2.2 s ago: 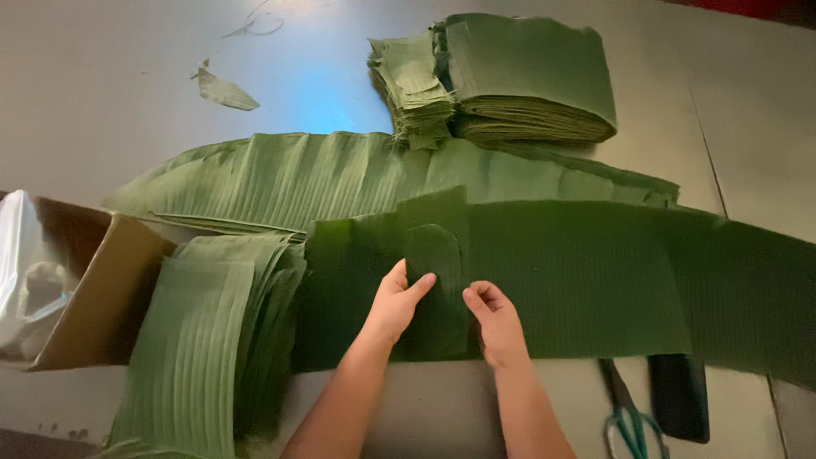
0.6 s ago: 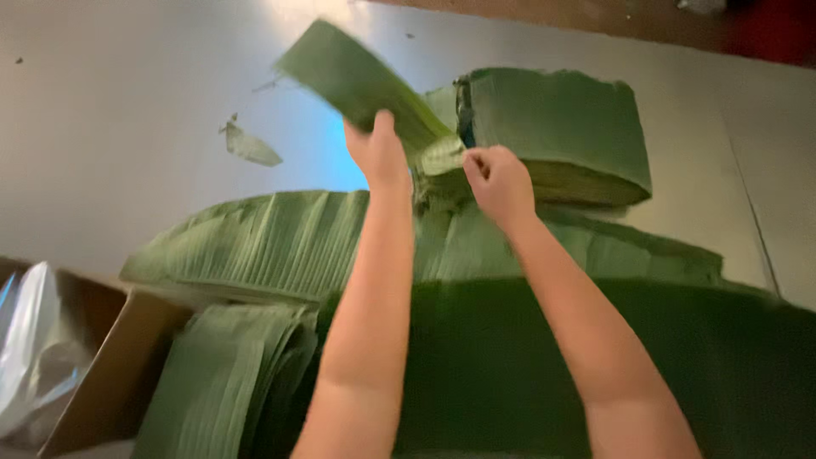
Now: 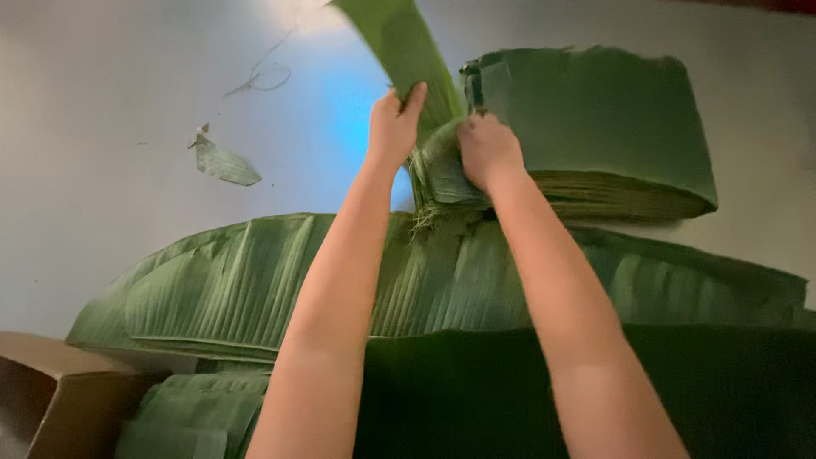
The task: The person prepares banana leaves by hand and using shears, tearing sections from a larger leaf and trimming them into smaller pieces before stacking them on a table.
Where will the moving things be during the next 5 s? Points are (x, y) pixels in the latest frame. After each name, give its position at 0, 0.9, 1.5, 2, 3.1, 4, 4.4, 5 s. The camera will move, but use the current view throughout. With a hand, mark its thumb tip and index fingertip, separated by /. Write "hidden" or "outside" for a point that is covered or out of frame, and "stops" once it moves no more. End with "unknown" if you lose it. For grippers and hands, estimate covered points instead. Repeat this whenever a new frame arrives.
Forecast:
narrow banana leaf strips: (418, 70) (435, 107) (411, 135) (409, 306) stops
large dark banana leaf section: (510, 402) (510, 402) (510, 402) (510, 402) (607, 410) (705, 448) (596, 407) (598, 426)
bunch of torn banana leaf pieces: hidden hidden hidden hidden hidden (376, 359) (407, 402) (379, 391)
left hand: (421, 89)/(421, 100) (430, 120)/(419, 133) (429, 123)/(410, 84) outside/(465, 434) (405, 388)/(417, 369) (349, 361)/(355, 350) (400, 365)/(418, 369) (405, 389)/(413, 379)
right hand: (469, 140)/(464, 128) (457, 155)/(451, 150) (418, 309)/(429, 304) (419, 420)/(414, 389) (489, 439)/(482, 436) outside outside outside/(462, 457)

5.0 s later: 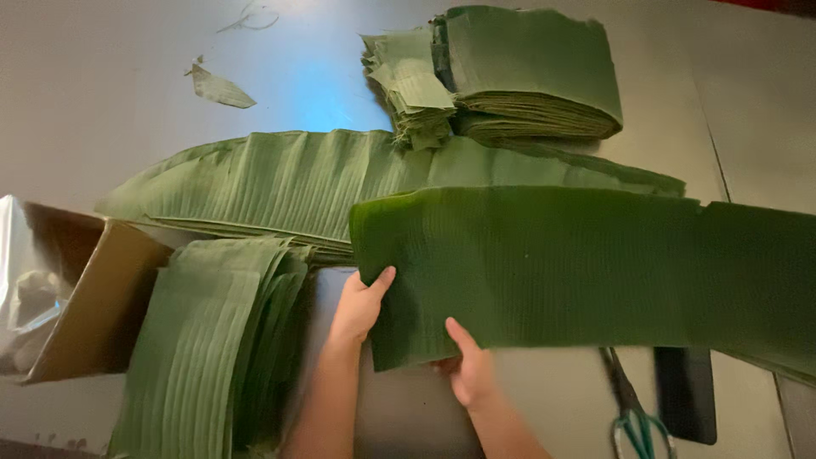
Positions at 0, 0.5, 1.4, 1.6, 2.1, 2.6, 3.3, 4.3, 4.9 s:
large dark banana leaf section: (542, 268) (548, 268) (592, 291) (594, 284) (577, 259) (588, 261) (605, 261) (587, 274) (550, 256)
bunch of torn banana leaf pieces: (370, 274) (382, 281) (398, 302) (398, 302) (371, 277) (386, 277) (411, 284) (399, 298) (366, 279)
left hand: (392, 269)/(398, 266) (394, 270)/(402, 268) (405, 270)/(424, 276) (418, 283)/(426, 281) (387, 265)/(395, 261) (398, 268)/(404, 261) (393, 268)/(400, 261) (412, 274)/(417, 267) (383, 269)/(392, 266)
right hand: (445, 323)/(439, 321) (471, 320)/(463, 330) (395, 369)/(397, 379) (397, 362)/(399, 369) (456, 315)/(450, 322) (470, 319)/(455, 330) (481, 318)/(481, 331) (409, 363)/(410, 380) (454, 320)/(452, 334)

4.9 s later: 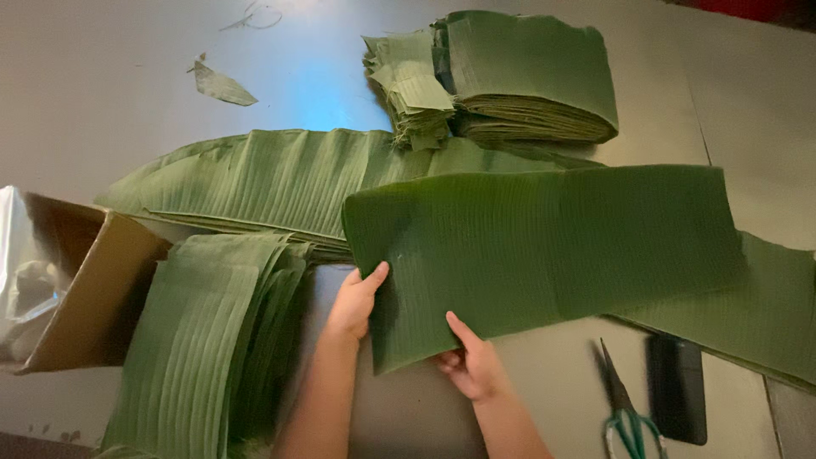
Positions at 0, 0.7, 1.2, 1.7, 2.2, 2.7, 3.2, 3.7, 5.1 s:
large dark banana leaf section: (548, 252) (625, 237) (546, 262) (525, 245) (531, 246) (576, 235) (540, 245) (523, 247) (555, 218)
bunch of torn banana leaf pieces: (365, 274) (368, 256) (386, 279) (360, 259) (385, 270) (392, 264) (396, 277) (386, 246) (352, 246)
left hand: (382, 264)/(391, 262) (353, 251)/(358, 247) (380, 255)/(398, 257) (383, 265)/(385, 259) (396, 267)/(404, 266) (378, 263)/(386, 260) (388, 260)/(400, 260) (409, 271)/(413, 262) (337, 249)/(344, 247)
right hand: (452, 316)/(449, 329) (590, 326)/(581, 350) (408, 356)/(412, 372) (456, 311)/(447, 313) (466, 313)/(461, 327) (551, 318)/(547, 339) (448, 338)/(447, 360) (405, 354)/(416, 364) (606, 324)/(602, 328)

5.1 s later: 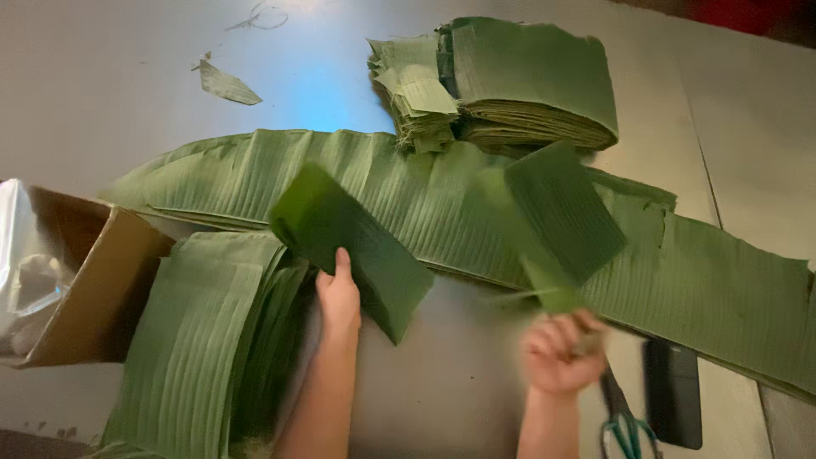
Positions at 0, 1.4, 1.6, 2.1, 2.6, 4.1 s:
large dark banana leaf section: (555, 223) (496, 240) (507, 233) (492, 252) (493, 250) (505, 248)
bunch of torn banana leaf pieces: (353, 249) (350, 266) (368, 285) (201, 336) (192, 333) (192, 333)
left hand: (339, 251)/(346, 250) (353, 294)/(335, 268) (343, 347)/(312, 310) (226, 370)/(211, 342) (412, 308)/(416, 310) (424, 276)/(428, 272)
right hand: (605, 328)/(601, 331) (503, 294)/(497, 281) (503, 288)/(496, 287) (508, 301)/(494, 291) (508, 298)/(491, 289) (473, 313)/(465, 303)

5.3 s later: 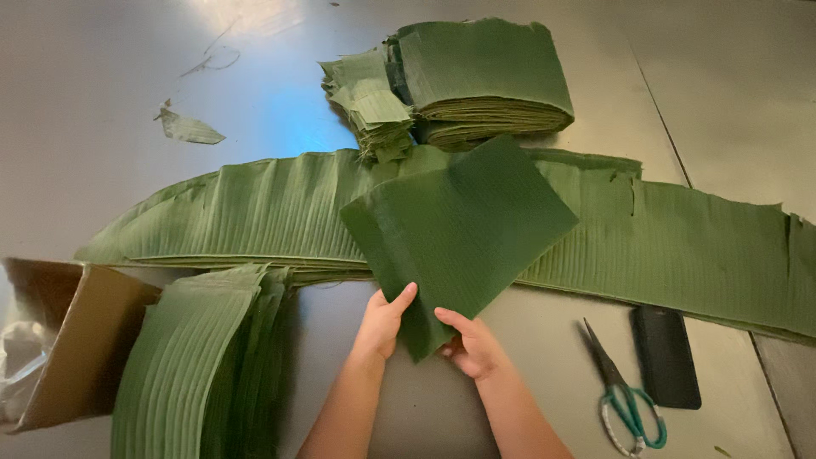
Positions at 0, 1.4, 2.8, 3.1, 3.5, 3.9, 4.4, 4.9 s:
large dark banana leaf section: (456, 236) (513, 231) (434, 265) (436, 264) (436, 266) (435, 266) (466, 235) (468, 241)
narrow dark banana leaf strip: hidden (372, 276) (416, 375) stops
torn banana leaf pieces: hidden hidden hidden hidden hidden hidden (376, 283) (366, 262)
left hand: (411, 284)/(415, 279) (350, 265)/(351, 260) (384, 280)/(389, 281) (392, 281)/(401, 279) (390, 279)/(399, 278) (389, 279)/(395, 279) (349, 269)/(352, 262) (364, 270)/(366, 259)
right hand: (442, 310)/(436, 302) (605, 317)/(600, 331) (446, 312)/(438, 305) (452, 314)/(444, 318) (458, 311)/(452, 320) (461, 310)/(453, 318) (542, 296)/(535, 313) (533, 336)/(511, 335)

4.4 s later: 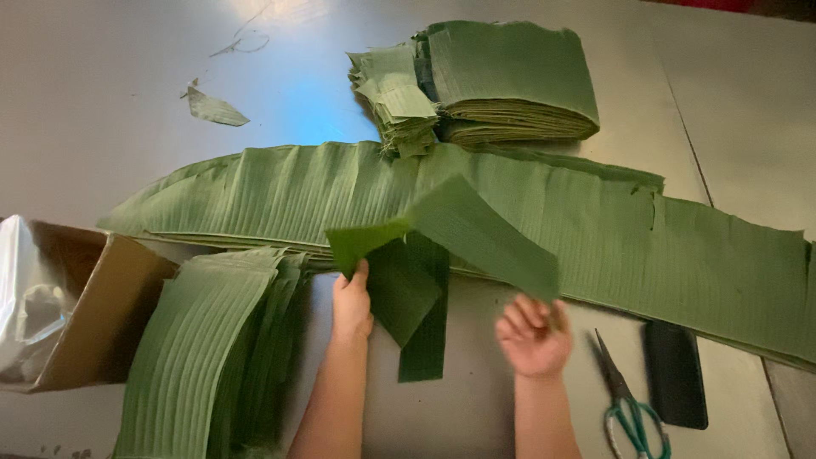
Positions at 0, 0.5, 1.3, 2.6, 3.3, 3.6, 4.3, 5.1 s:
large dark banana leaf section: (485, 236) (489, 242) (415, 260) (492, 251) (408, 264) (374, 261) (191, 358) (200, 373)
narrow dark banana leaf strip: (427, 325) (427, 325) (427, 325) (427, 325) (427, 325) (427, 325) (432, 394) (410, 396)
torn banana leaf pieces: (389, 278) (381, 255) hidden (367, 263) hidden hidden hidden hidden
left hand: (363, 262)/(366, 255) (379, 263)/(381, 253) (398, 278)/(405, 265) (352, 263)/(353, 265) (400, 280)/(395, 257) (387, 292)/(384, 279) (157, 406)/(154, 404) (266, 379)/(225, 350)
right hand: (557, 302)/(549, 318) (549, 340)/(527, 337) (460, 310)/(454, 297) (585, 355)/(582, 360) (412, 347)/(422, 342) (440, 327)/(444, 335) (413, 344)/(432, 304) (409, 348)/(424, 309)

